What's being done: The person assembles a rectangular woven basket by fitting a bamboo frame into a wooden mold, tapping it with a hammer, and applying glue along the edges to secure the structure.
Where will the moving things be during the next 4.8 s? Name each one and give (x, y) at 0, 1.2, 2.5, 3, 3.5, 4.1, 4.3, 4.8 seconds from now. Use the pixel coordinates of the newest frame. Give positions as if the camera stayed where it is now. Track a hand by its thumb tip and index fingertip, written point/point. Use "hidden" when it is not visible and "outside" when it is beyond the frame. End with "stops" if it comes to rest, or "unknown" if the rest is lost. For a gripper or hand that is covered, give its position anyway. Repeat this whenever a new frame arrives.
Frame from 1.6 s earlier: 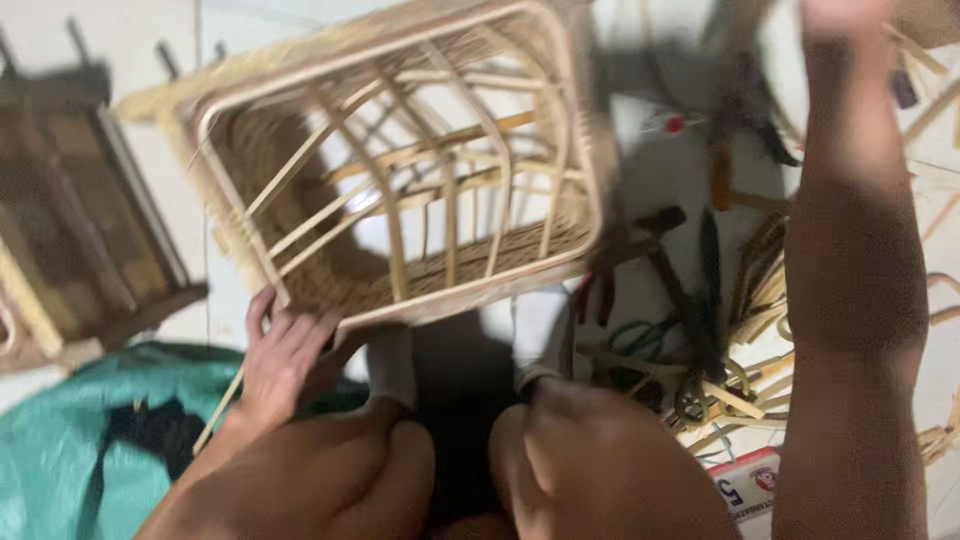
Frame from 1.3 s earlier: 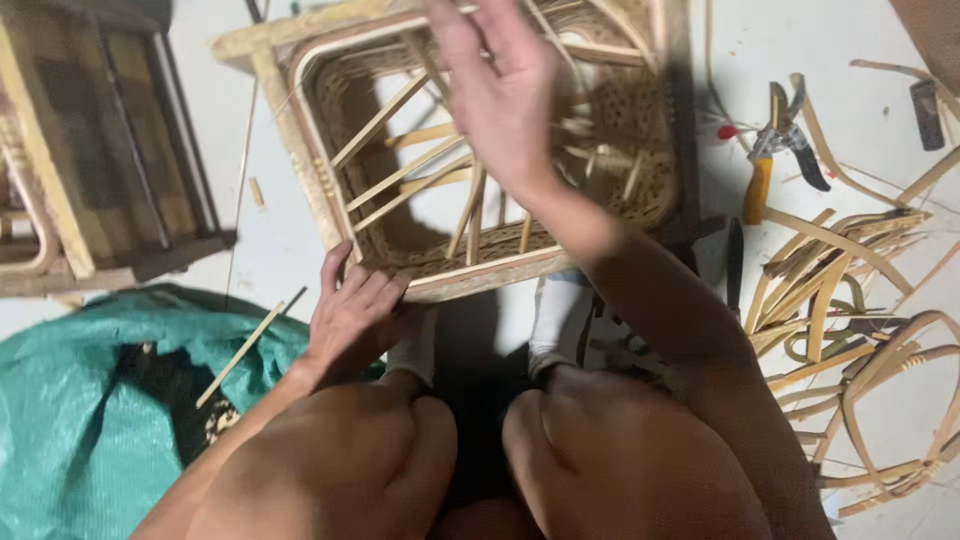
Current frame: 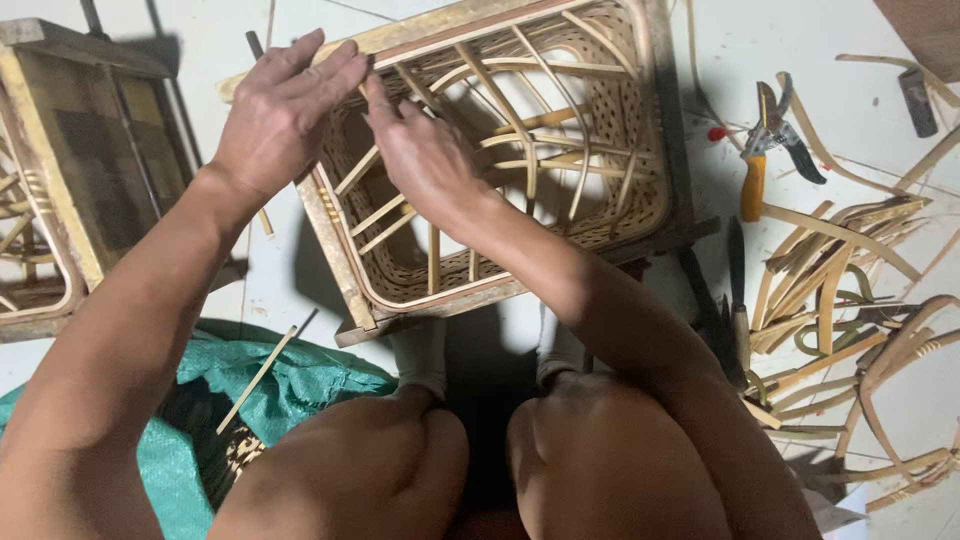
wooden mold holding a woven basket with bamboo ribs: (483, 158) (463, 159) (475, 165) (464, 130) (455, 151) (446, 64) stops
dark-handled hammer: (693, 278) (673, 249) (501, 322) (363, 306) (382, 185) outside outside (686, 139)
left hand: (331, 105)/(362, 64) (399, 325)/(440, 292) (292, 281)/(281, 249) (288, 276)/(292, 247) (376, 286)/(301, 225) (253, 58)/outside (329, 180)/(262, 147) (339, 88)/(299, 30)
right hand: (393, 125)/(376, 69) (667, 268)/(690, 250) (518, 347)/(507, 315) (385, 328)/(358, 284) (393, 216)/(382, 178) (724, 1)/outside outside (665, 162)/(678, 142)

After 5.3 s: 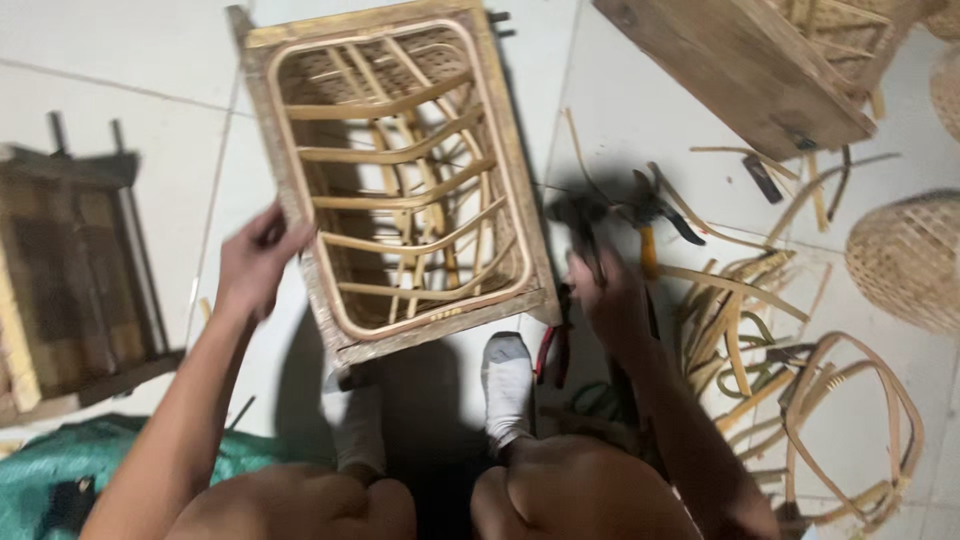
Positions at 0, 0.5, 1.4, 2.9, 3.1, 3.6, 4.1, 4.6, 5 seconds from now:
wooden mold holding a woven basket with bamboo ribs: (402, 183) (389, 185) (384, 203) (391, 189) (383, 191) (398, 187) (396, 175) (385, 165) (382, 170)
dark-handled hammer: (588, 243) (512, 100) (571, 305) (387, 323) (308, 285) (614, 212) (624, 334) (609, 165) (483, 30)
left hand: (309, 229)/(291, 199) (323, 305)/(307, 276) (319, 306)/(301, 277) (338, 365)/(316, 313) (338, 372)/(315, 317) (391, 361)/(377, 322) (395, 348)/(382, 318) (353, 351)/(340, 327) (340, 355)/(331, 331)
right hand: (575, 260)/(579, 262) (513, 120)/(506, 92) (571, 328)/(568, 311) (404, 350)/(385, 304) (325, 314)/(296, 264) (603, 245)/(602, 222) (617, 348)/(634, 333) (616, 194)/(608, 169) (498, 44)/(497, 10)

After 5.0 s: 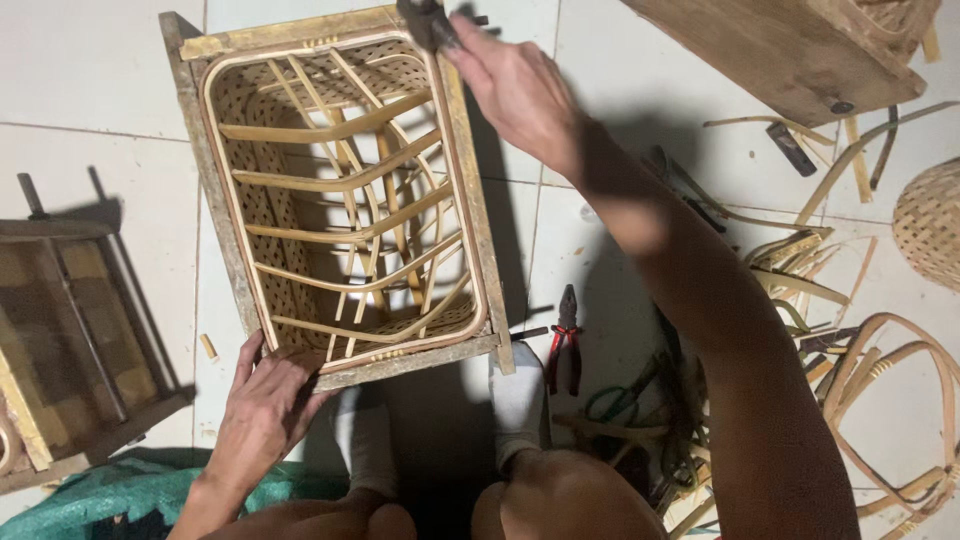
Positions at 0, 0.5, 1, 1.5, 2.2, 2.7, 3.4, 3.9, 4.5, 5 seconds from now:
wooden mold holding a woven basket with bamboo ribs: (342, 202) (330, 200) (335, 207) (305, 227) (324, 215) (334, 225) (331, 219) (334, 225) (328, 221) (309, 228)
dark-handled hammer: (444, 36) (475, 78) (619, 320) (606, 346) stops
red-handled pliers: (566, 339) (566, 339) (566, 339) (555, 329) (541, 326) (414, 172) (282, 124) (275, 117) (251, 113) (337, 139)
left hand: (324, 389)/(313, 365) (326, 387)/(312, 360) (335, 378)/(312, 360) (310, 403)/(296, 364) (175, 132)/(174, 117) (210, 122)/(208, 111) (211, 120)/(210, 105) (215, 128)/(213, 110) (219, 147)/(211, 117) (192, 289)/(201, 266)
right hand: (459, 53)/(456, 12) (491, 110)/(493, 68) (613, 332)/(627, 316) (591, 416)/(598, 397) (587, 364)/(587, 336) (414, 227)/(401, 176) (259, 155)/(294, 168) (271, 145)/(314, 169) (268, 142)/(306, 151) (358, 191)/(416, 202)

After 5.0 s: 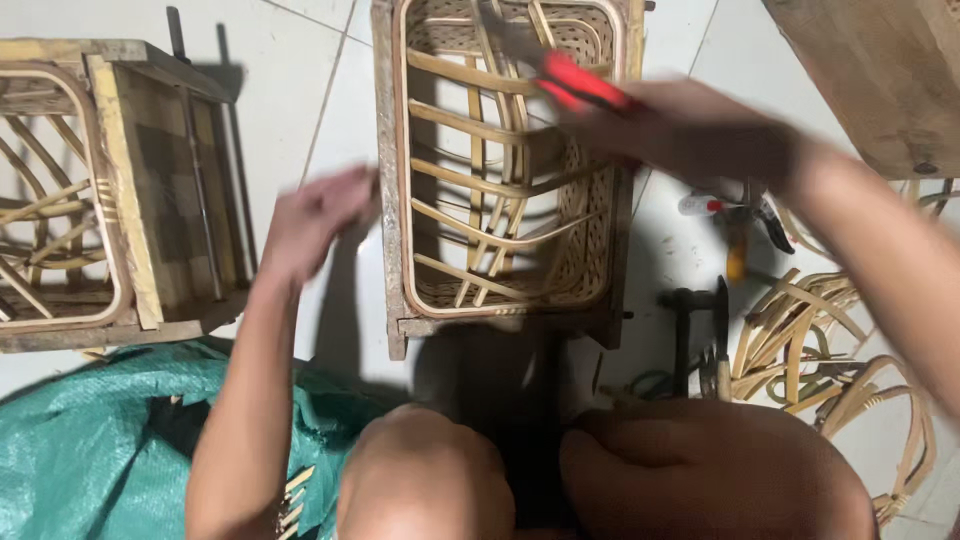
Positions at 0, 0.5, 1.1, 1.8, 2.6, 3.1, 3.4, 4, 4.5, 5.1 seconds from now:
wooden mold holding a woven basket with bamboo ribs: (510, 158) (510, 156) (508, 156) (556, 133) (532, 141) (530, 143) (520, 130) (512, 126) stops
red-handled pliers: (562, 78) (644, 285) stops
small glue bottle with red nozzle: (701, 204) (701, 204) (701, 204) (701, 204) (833, 37) outside outside outside outside outside
left hand: (364, 190)/(360, 170) (431, 327)/(414, 319) outside (400, 195)/(391, 171) (417, 224)/(378, 178) (433, 225)/(381, 174) stops
right hand: (591, 133)/(618, 158) (640, 307)/(655, 309) (563, 425)/(535, 343) (759, 215)/(792, 194) (831, 59)/outside (646, 27)/outside (582, 22)/outside (539, 10)/outside outside outside

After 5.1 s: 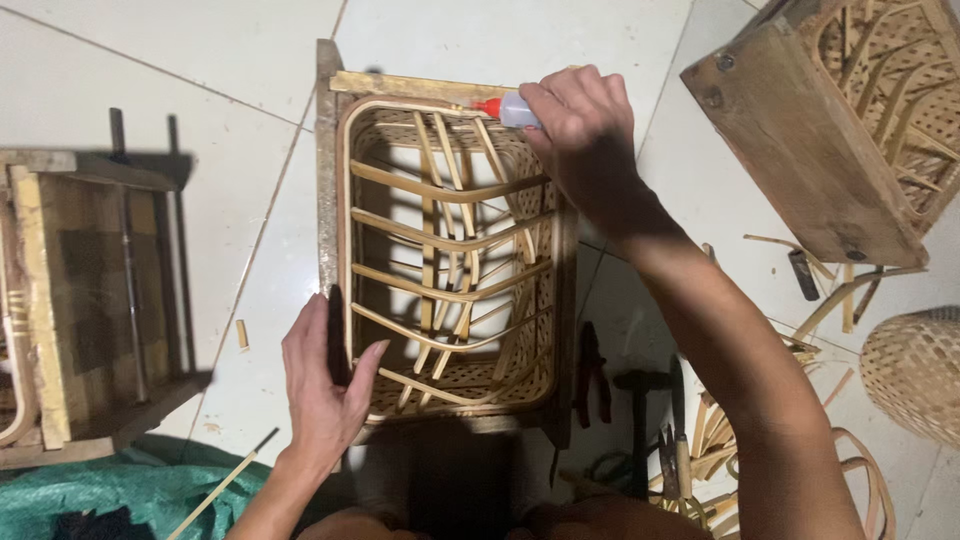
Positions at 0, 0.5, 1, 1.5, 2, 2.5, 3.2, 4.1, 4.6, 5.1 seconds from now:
wooden mold holding a woven basket with bamboo ribs: (450, 258) (448, 260) (447, 262) (442, 263) (438, 263) (427, 254) (426, 257) (428, 262) (428, 266) (438, 265)
small glue bottle with red nozzle: (516, 110) (530, 116) (549, 117) (581, 120) (596, 218) (568, 226) (564, 285) (565, 356) (564, 393) (570, 421)
left hand: (379, 350)/(318, 297) (381, 348)/(319, 297) (381, 350)/(321, 298) (379, 349)/(321, 299) (373, 340)/(308, 295) (365, 334)/(316, 289) (366, 332)/(317, 288) (368, 340)/(318, 299) (346, 347)/(304, 315) (399, 444)/(314, 375)
right hand: (524, 123)/(526, 92) (530, 131)/(538, 99) (556, 118)/(562, 98) (586, 135)/(593, 101) (588, 235)/(581, 239) (569, 225)/(564, 241) (560, 283)/(562, 299) (561, 356)/(560, 366) (559, 394)/(563, 411) (567, 426)/(568, 435)

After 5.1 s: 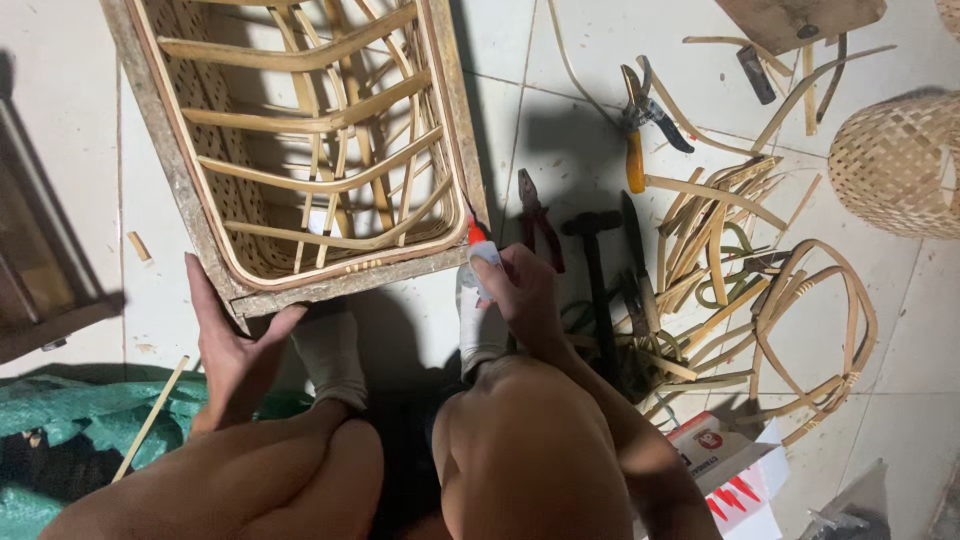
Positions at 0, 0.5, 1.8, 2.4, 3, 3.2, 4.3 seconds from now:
wooden mold holding a woven basket with bamboo ribs: (297, 112) (290, 122) (294, 135) (300, 132) (306, 130) (305, 129) (299, 115)
small glue bottle with red nozzle: (483, 258) (489, 281) (461, 252) (408, 264) (376, 281) (370, 281) (309, 298)
left hand: (307, 318)/(185, 259) (306, 317)/(178, 263) (290, 318)/(172, 263) (282, 319)/(181, 258) (289, 319)/(190, 259) stops
right hand: (482, 265)/(488, 276) (485, 284)/(491, 292) (481, 278)/(464, 236) (426, 286)/(409, 247) (394, 301)/(373, 262) (393, 305)/(372, 266) (338, 314)/(318, 284)

